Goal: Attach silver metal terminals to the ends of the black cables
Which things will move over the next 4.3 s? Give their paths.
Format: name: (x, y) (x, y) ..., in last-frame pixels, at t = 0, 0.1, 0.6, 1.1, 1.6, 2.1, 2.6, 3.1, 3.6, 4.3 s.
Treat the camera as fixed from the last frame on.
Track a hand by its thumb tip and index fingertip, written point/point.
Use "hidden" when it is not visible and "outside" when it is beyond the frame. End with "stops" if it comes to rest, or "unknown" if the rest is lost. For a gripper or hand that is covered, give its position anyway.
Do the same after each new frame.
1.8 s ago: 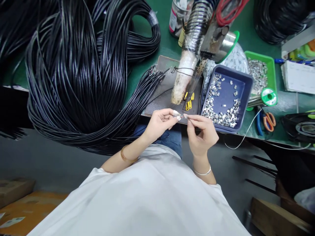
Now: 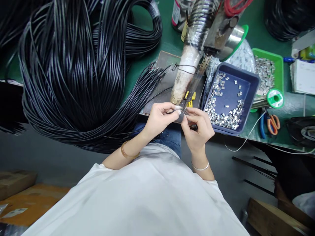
black cable: (171, 111) (171, 111) (170, 114) (170, 115) (173, 120) (170, 122) (174, 124) (170, 115) (172, 112) (177, 141)
silver metal terminal: (184, 111) (185, 111) (184, 112) (183, 113) (186, 117) (185, 118) (184, 119) (184, 113) (185, 112) (185, 146)
left hand: (183, 114)/(181, 114) (182, 114)/(181, 115) (181, 115)/(180, 116) (181, 116)/(182, 116) (181, 121)/(181, 119) (180, 122)/(182, 126) (177, 124)/(184, 122) (179, 115)/(179, 119) (182, 113)/(181, 116) (179, 140)/(179, 143)
right hand: (185, 118)/(184, 118) (185, 117)/(185, 119) (184, 118)/(185, 119) (184, 118)/(184, 117) (189, 117)/(189, 119) (183, 124)/(184, 125) (183, 121)/(182, 125) (192, 120)/(193, 118) (186, 117)/(186, 119) (232, 122)/(232, 125)

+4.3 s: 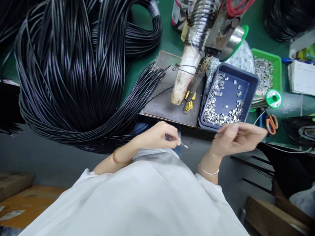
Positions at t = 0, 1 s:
black cable: (178, 142) (179, 128)
silver metal terminal: (186, 146) (191, 127)
left hand: (180, 141)/(180, 143) (186, 133)/(188, 131)
right hand: (232, 123)/(232, 126) (213, 114)/(218, 118)

